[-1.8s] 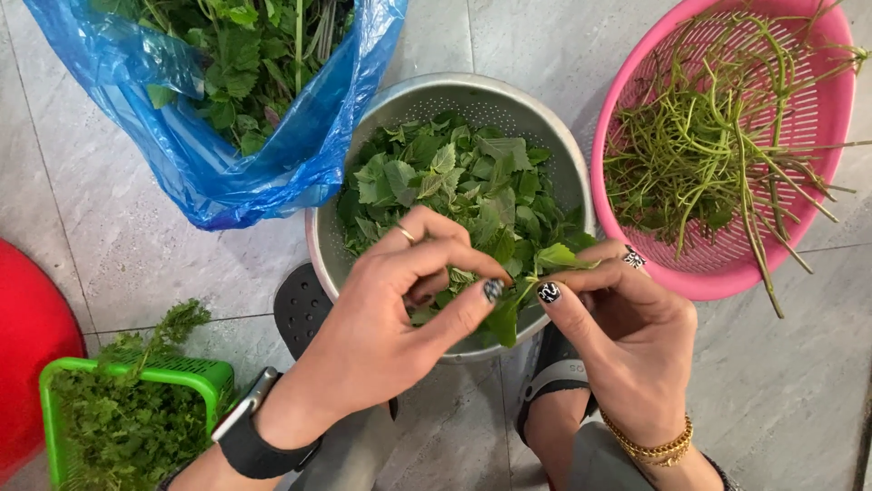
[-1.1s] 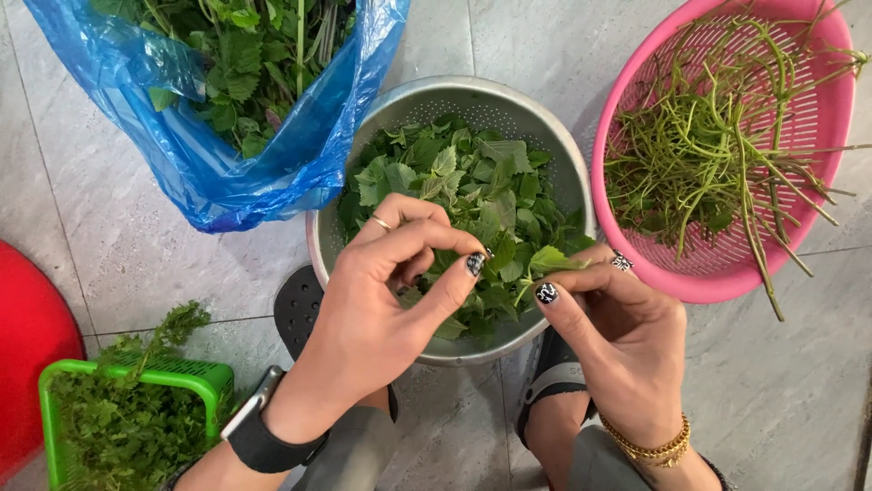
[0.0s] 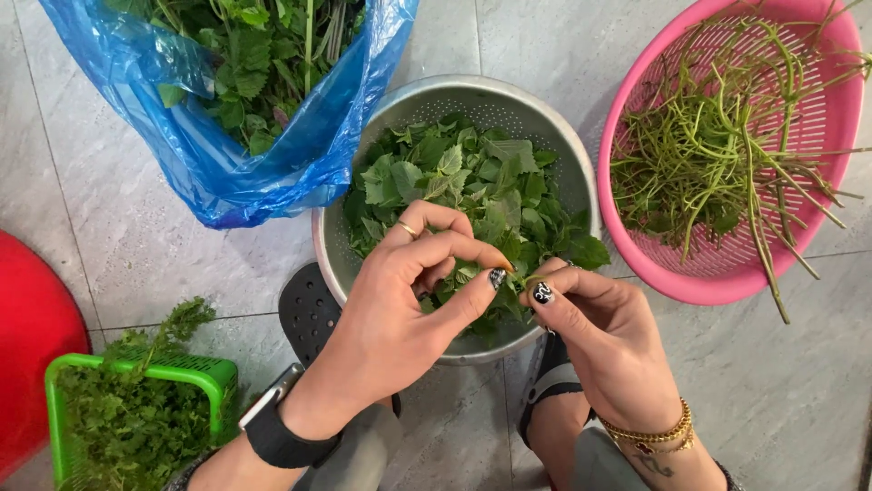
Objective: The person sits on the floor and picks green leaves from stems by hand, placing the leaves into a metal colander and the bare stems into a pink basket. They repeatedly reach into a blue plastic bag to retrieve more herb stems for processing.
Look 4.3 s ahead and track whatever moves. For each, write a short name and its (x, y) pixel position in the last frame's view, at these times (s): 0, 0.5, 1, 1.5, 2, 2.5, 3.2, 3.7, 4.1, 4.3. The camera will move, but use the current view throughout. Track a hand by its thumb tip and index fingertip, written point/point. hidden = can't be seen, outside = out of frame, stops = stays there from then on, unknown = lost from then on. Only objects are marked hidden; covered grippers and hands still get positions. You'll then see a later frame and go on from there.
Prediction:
left hand: (488, 274)/(503, 267) (515, 286)/(523, 266) (493, 287)/(517, 281) (496, 298)/(516, 290) (492, 307)/(515, 292) (482, 274)/(495, 255) (505, 291)/(519, 293) (510, 299)/(525, 301) (505, 291)/(523, 286) (506, 298)/(521, 292)
right hand: (540, 300)/(532, 302) (541, 298)/(538, 313) (540, 305)/(539, 328) (539, 309)/(547, 341) (535, 305)/(532, 327) (544, 298)/(533, 306) (538, 303)/(523, 308) (547, 299)/(543, 294) (546, 304)/(540, 311) (542, 308)/(536, 316)

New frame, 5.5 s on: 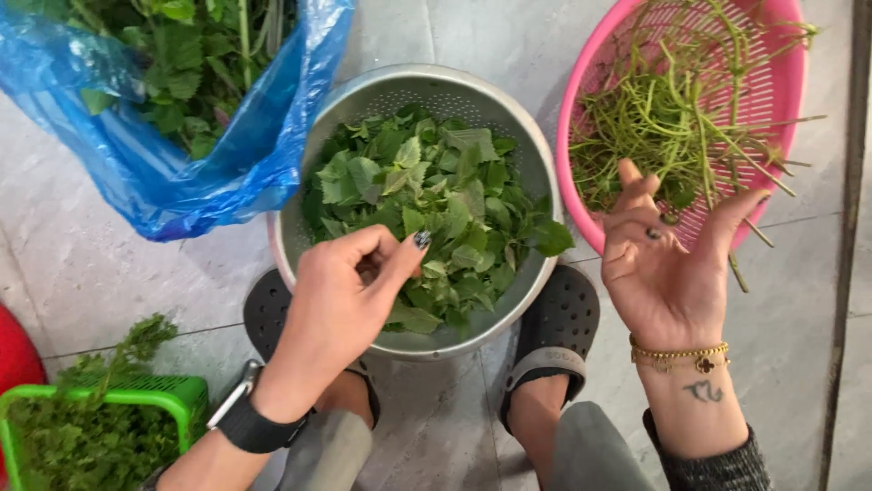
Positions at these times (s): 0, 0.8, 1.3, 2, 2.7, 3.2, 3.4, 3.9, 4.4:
herb sprig with pointed leaves: hidden (516, 239) (523, 231) (501, 290) (490, 286) (485, 286) stops
left hand: (423, 245)/(403, 291) (437, 263)/(441, 278) (437, 267)/(444, 273) (483, 297)/(487, 276) (462, 287)/(458, 285) (433, 264)/(441, 259) (443, 281)/(458, 250) (435, 257)/(451, 252) (465, 289)/(459, 282)
right hand: (757, 200)/(628, 159) (518, 250)/(526, 236) (536, 243)/(541, 241) (513, 304)/(513, 290) (503, 308)/(497, 294) (501, 299)/(494, 284) (501, 299)/(494, 289) (505, 296)/(496, 287) (496, 306)/(489, 294)

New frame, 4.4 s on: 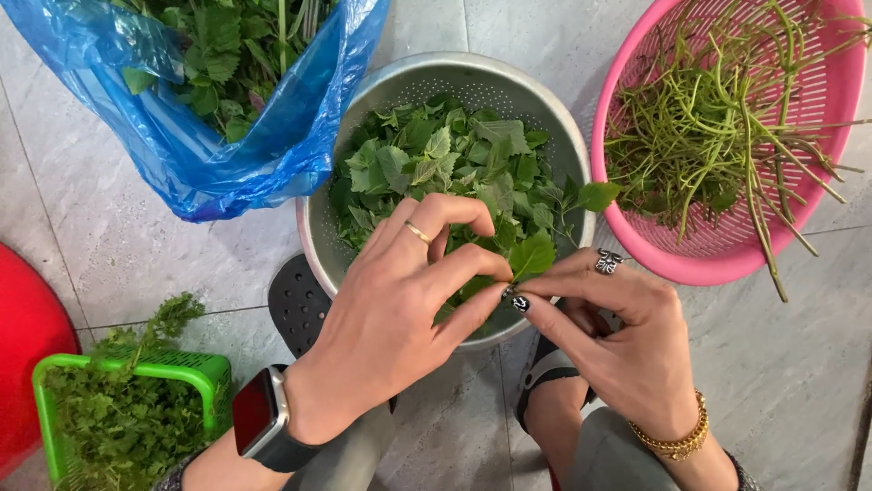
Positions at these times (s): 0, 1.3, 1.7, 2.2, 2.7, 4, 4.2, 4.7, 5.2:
left hand: (500, 283)/(494, 275) (509, 290)/(511, 284) (475, 256)/(465, 256) (495, 294)/(510, 277) (496, 298)/(507, 286) (471, 261)/(482, 258) (473, 253)/(492, 230) (488, 276)/(493, 276) (434, 232)/(447, 210)
right hand: (527, 303)/(520, 290) (525, 307)/(523, 298) (530, 301)/(521, 290) (531, 301)/(526, 294) (526, 306)/(525, 291) (533, 296)/(530, 289) (529, 301)/(522, 290) (530, 305)/(518, 293) (706, 219)/(669, 184)

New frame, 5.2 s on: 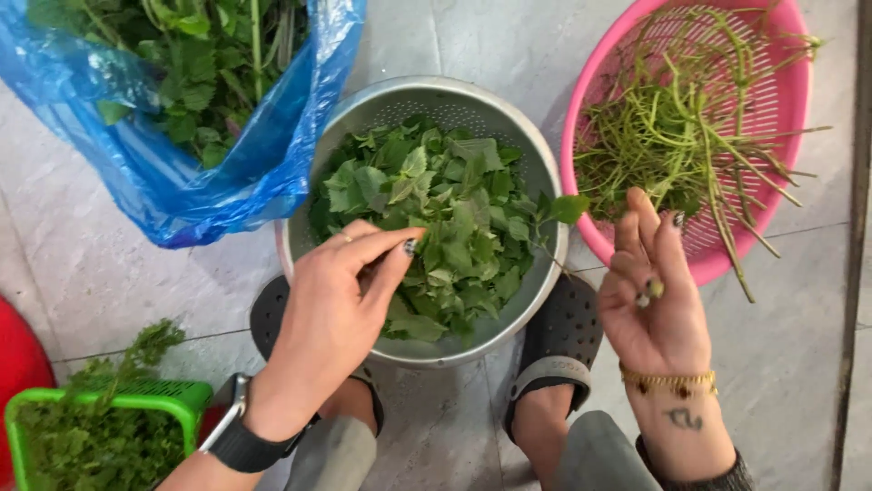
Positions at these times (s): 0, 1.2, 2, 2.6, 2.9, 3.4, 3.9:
branched herb sprig with broad leaves: (540, 228) (511, 252) (479, 260) (480, 266) (485, 258) (494, 257) (506, 248)
left hand: (409, 251)/(422, 228) (467, 288)/(487, 262) (471, 295)/(481, 293) (468, 290)/(480, 275) (466, 293)/(478, 275) (466, 300)/(473, 297) (454, 287)/(449, 284)
right hand: (668, 227)/(633, 195) (530, 288)/(528, 281) (504, 296)/(495, 297) (501, 307)/(484, 310) (506, 295)/(485, 300) (509, 299)/(494, 307) (516, 286)/(496, 293)

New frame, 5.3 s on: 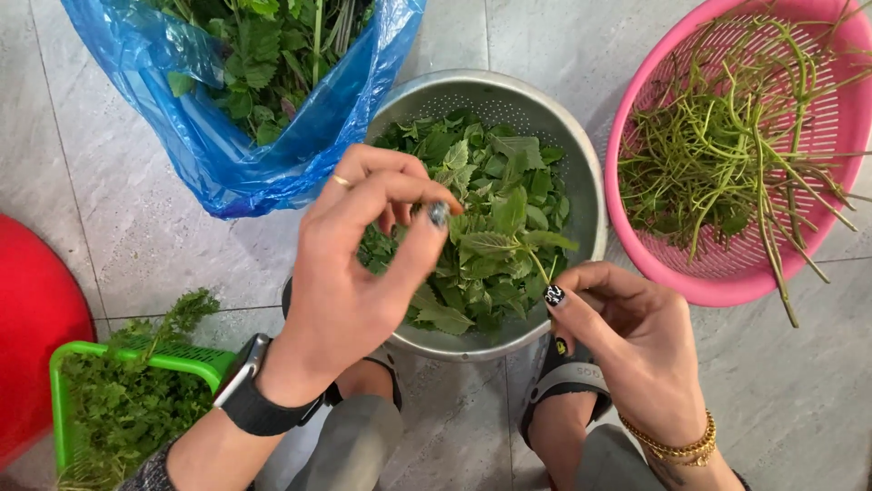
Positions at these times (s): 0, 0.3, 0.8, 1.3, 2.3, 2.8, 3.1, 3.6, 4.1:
branched herb sprig with broad leaves: (529, 251) (523, 257) (517, 261) (517, 263) (543, 326) (525, 320) (537, 306) (533, 307) (535, 314)
left hand: (435, 215)/(453, 210) (499, 263)/(506, 247) (481, 251)/(492, 242) (496, 276)/(507, 270) (523, 324)/(527, 323) (511, 307)/(514, 306) (513, 316)/(525, 286) (514, 298)/(520, 295) (521, 294)/(514, 300)
right hand: (555, 296)/(553, 296) (547, 304)/(545, 304) (547, 305)/(540, 308) (545, 304)/(535, 307) (559, 323)/(553, 310) (549, 315)/(541, 306) (561, 302)/(550, 294) (556, 306)/(548, 296) (549, 313)/(543, 302)

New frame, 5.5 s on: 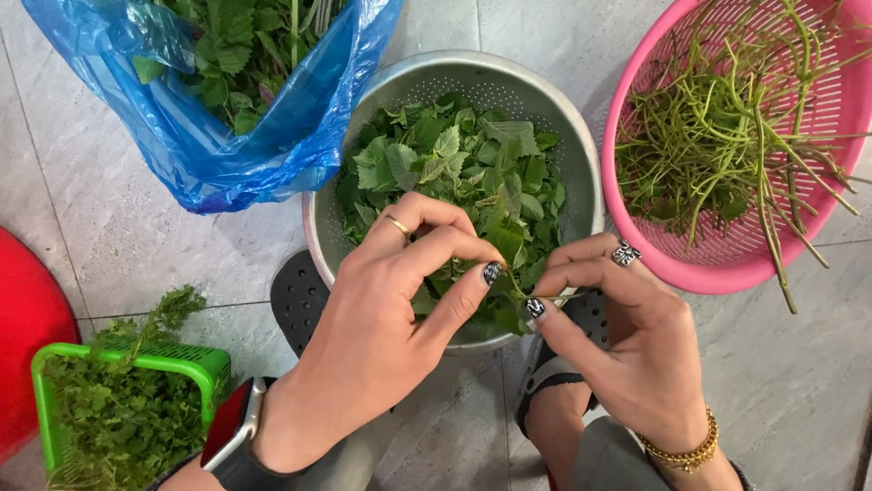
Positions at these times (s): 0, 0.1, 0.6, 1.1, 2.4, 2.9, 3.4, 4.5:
branched herb sprig with broad leaves: (515, 289) (515, 287) (521, 289) (517, 294) (584, 237) (516, 264) (518, 263) hidden
left hand: (486, 271)/(497, 265) (489, 275)/(492, 271) (512, 282)/(502, 288) (487, 271)/(510, 266) (476, 257)/(492, 240) (485, 282)/(493, 275) (481, 262)/(492, 256) (215, 109)/(206, 130)
right hand: (540, 307)/(539, 297) (541, 306)/(539, 294) (536, 311)/(536, 297) (537, 314)/(538, 301) (600, 255)/(600, 237) (540, 275)/(538, 261) (541, 275)/(537, 258) (460, 278)/(443, 177)

